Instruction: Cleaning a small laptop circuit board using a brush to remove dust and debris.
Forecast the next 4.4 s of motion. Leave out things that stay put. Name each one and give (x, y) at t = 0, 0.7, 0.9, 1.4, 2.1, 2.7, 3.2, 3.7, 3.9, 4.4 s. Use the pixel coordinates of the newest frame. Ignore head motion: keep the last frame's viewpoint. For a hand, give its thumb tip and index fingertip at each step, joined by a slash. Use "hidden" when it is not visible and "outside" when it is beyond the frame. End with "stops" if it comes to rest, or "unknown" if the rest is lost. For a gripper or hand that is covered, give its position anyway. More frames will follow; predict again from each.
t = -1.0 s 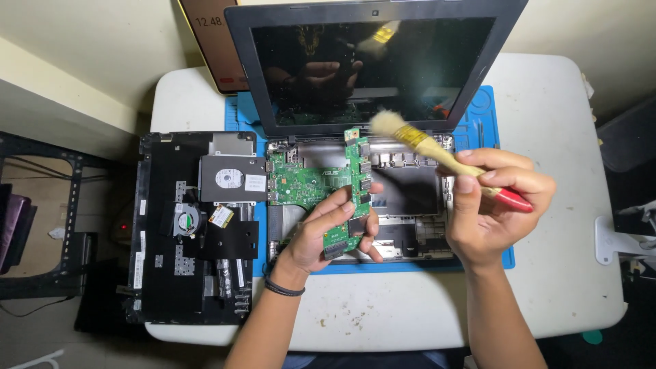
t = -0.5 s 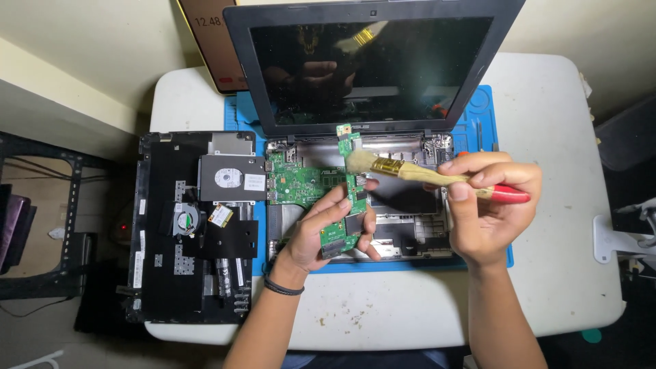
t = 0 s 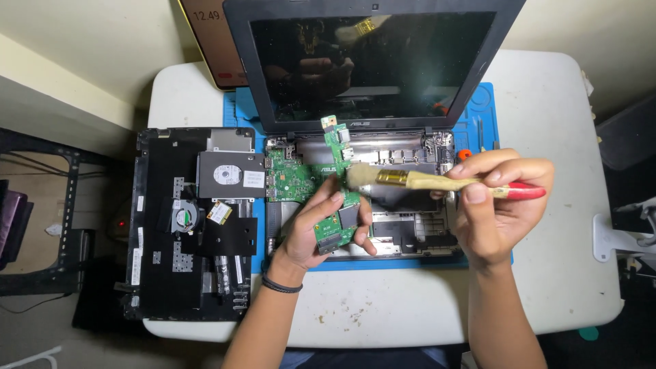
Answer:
small green circuit board with ports: (345, 192) (346, 192) (348, 192) (352, 192) (344, 186) (342, 186) (341, 178) stops
paintbrush with red-tipped wooden handle: (444, 183) (443, 184) (440, 191) (446, 186) (437, 191) (436, 190) (430, 192) (399, 210) (394, 218) (390, 200)
left hand: (342, 196)/(364, 180) (341, 197)/(358, 173) (344, 197)/(357, 183) (348, 197)/(362, 182) (341, 192)/(355, 178) (338, 193)/(353, 177) (320, 179)/(356, 166) (300, 169)/(357, 162) (299, 169)/(358, 164) (290, 169)/(354, 164)
right hand: (471, 181)/(496, 181) (466, 180)/(490, 180) (462, 188)/(485, 186) (469, 188)/(494, 191) (449, 193)/(474, 196) (450, 186)/(473, 194) (438, 187)/(460, 197) (402, 219)/(422, 225) (400, 229)/(420, 236) (401, 214)/(411, 215)

